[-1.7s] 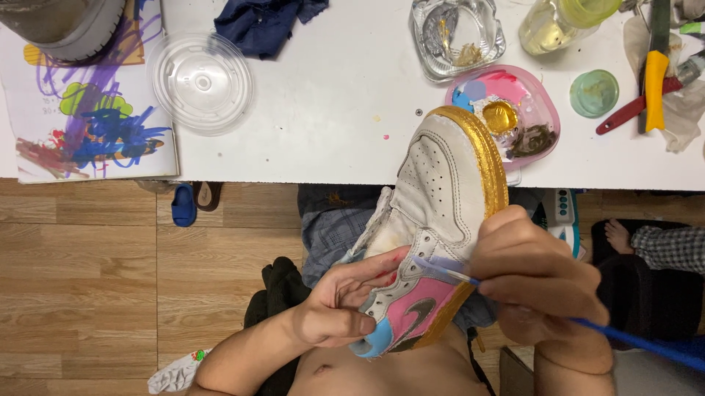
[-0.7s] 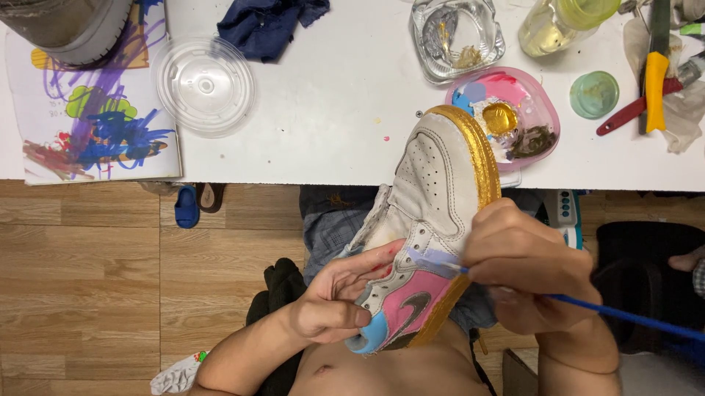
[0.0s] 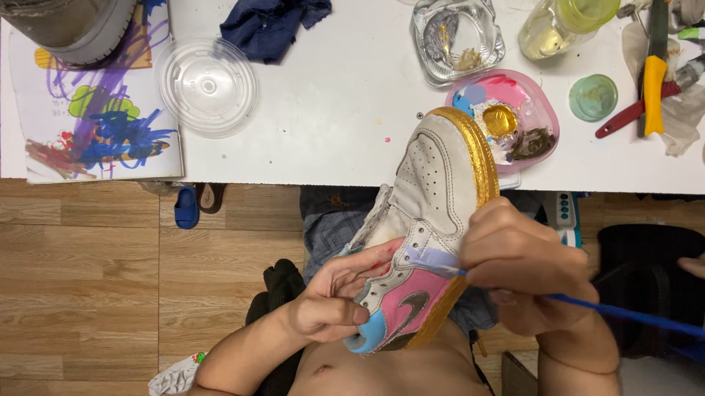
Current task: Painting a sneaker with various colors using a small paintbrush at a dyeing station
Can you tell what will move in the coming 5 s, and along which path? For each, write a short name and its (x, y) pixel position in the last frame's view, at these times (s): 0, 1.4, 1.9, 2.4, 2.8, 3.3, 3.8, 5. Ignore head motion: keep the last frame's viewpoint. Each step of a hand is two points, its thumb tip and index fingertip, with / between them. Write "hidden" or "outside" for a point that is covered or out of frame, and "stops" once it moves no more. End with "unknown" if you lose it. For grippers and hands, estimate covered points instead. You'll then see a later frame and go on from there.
painted sneaker with gold sole: (425, 228) (421, 227) (421, 225) (421, 232) (423, 237) (419, 236) (412, 232) (396, 218)
thin blue paintbrush: (559, 297) (565, 303) (566, 293) (571, 298) (568, 304) (559, 303) (566, 281) (558, 61)
left hand: (363, 320)/(394, 250) (362, 317)/(393, 246) (364, 316)/(393, 246) (364, 316)/(388, 254) (363, 315)/(391, 258) (357, 313)/(385, 254) (358, 308)/(388, 244) (344, 305)/(366, 235)
right hand: (492, 289)/(464, 282) (496, 287)/(470, 284) (488, 282)/(470, 275) (492, 287)/(471, 281) (499, 302)/(473, 294) (491, 292)/(468, 289) (491, 270)/(465, 265) (510, 70)/(506, 84)

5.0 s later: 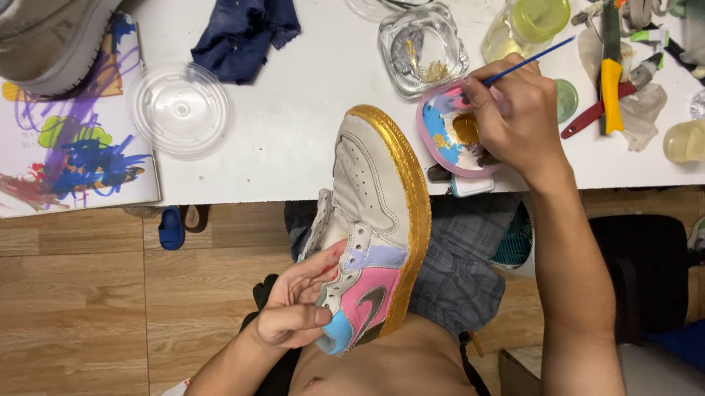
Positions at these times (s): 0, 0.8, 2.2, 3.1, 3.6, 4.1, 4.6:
painted sneaker with gold sole: (374, 228) (383, 222) (388, 226) stops
thin blue paintbrush: (513, 69) (573, 54) (523, 293) (526, 297) (528, 303) (518, 309) (530, 293)
left hand: (327, 319)/(347, 247) (341, 307)/(362, 228) (343, 321)/(364, 251) (342, 321)/(364, 252) (338, 320)/(362, 252) (336, 319)/(361, 249) (333, 317)/(360, 245)
right hand: (471, 79)/(469, 92) (543, 49)/(538, 63) (466, 275)/(444, 274) (459, 280)/(442, 279) (470, 284)/(447, 278) (456, 282)/(439, 277) (467, 272)/(451, 279)

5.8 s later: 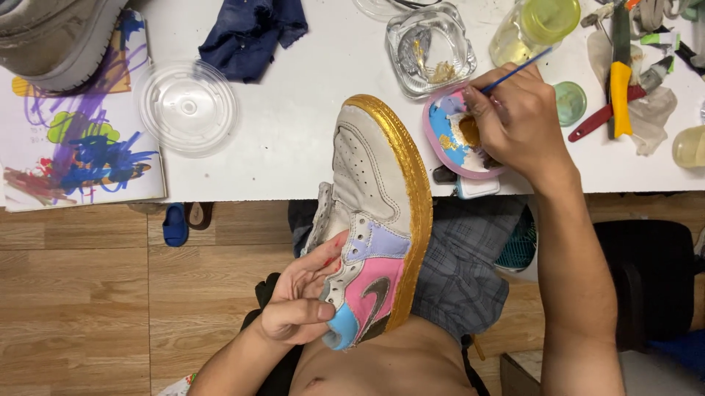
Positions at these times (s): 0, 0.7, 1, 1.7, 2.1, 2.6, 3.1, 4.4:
painted sneaker with gold sole: (374, 222) (385, 220) (388, 222) stops
thin blue paintbrush: (503, 78) (594, 105) (533, 284) (524, 283) (513, 303) (523, 289) (520, 307) (510, 301)
left hand: (331, 314)/(348, 237) (342, 309)/(363, 231) (345, 316)/(368, 240) (344, 319)/(367, 250) stops
right hand: (471, 89)/(470, 93) (573, 95)/(562, 103) (472, 271)/(446, 259) (461, 272)/(436, 264) (455, 275)/(427, 267) (460, 274)/(438, 272) (446, 276)/(430, 271) (438, 265)/(422, 261)

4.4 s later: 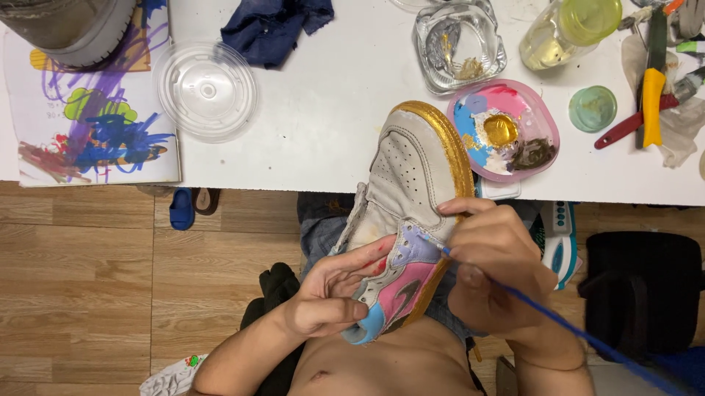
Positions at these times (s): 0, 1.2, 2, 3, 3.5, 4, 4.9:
thin blue paintbrush: (544, 311) (553, 314) (548, 316) (546, 313) (542, 318) (534, 325) (535, 310)
right hand: (469, 269)/(449, 263) (470, 282)/(445, 280) (456, 282)/(439, 280) (467, 274)/(441, 267) (471, 284)/(448, 276) (456, 285)/(434, 283) (469, 273)/(443, 264)

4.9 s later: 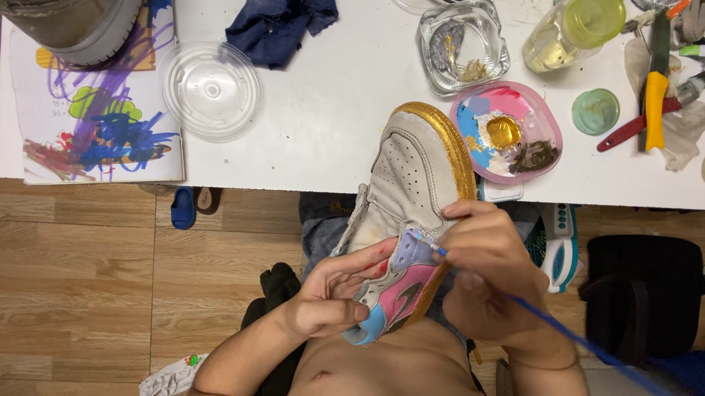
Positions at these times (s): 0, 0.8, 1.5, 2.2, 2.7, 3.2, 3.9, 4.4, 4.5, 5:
thin blue paintbrush: (538, 312) (551, 302) (547, 294) (544, 303) (548, 330) (544, 331) (510, 336) (493, 335) (503, 335) (482, 338)
right hand: (472, 275)/(446, 266) (466, 273)/(445, 277) (468, 271)/(447, 271) (471, 285)/(446, 290) (470, 296)/(445, 293) (479, 302)/(450, 298) (472, 314)/(450, 306) (461, 311)/(442, 306) (469, 311)/(448, 313) (445, 309)/(439, 305)

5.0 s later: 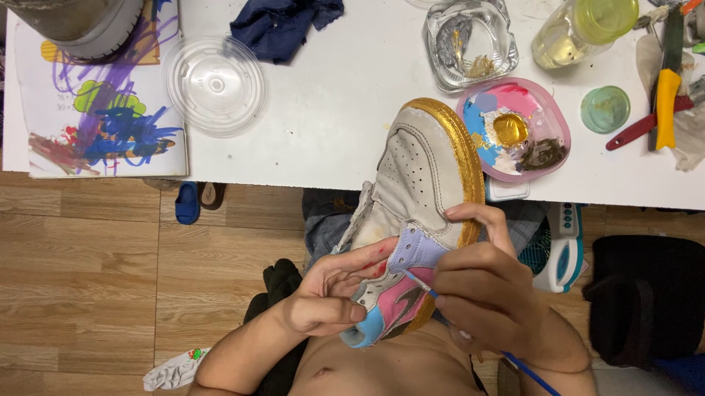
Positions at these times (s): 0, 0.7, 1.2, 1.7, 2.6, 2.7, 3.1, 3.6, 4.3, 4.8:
painted sneaker with gold sole: (415, 223) (417, 224) (416, 224) (417, 224) (418, 223) (416, 223) (412, 222) (400, 214) (403, 216) (409, 213)
thin blue paintbrush: (487, 339) (514, 339) (496, 336) (486, 340) (499, 331) (504, 333) (571, 323) (595, 113) (587, 75) (628, 167)
left hand: (360, 317)/(390, 248) (363, 319)/(392, 247) (362, 319)/(390, 247) (361, 320)/(392, 248) (361, 318)/(389, 246) (361, 316)/(390, 246) (359, 314)/(392, 242) (347, 310)/(365, 241) (351, 310)/(373, 240) (354, 309)/(374, 241)
right hand: (450, 309)/(443, 305) (466, 313)/(455, 314) (453, 305)/(449, 310) (444, 311)/(445, 311) (471, 312)/(458, 307) (465, 301)/(460, 303) (511, 295)/(499, 294) (538, 107)/(530, 119) (531, 84)/(530, 94) (656, 162)/(632, 159)

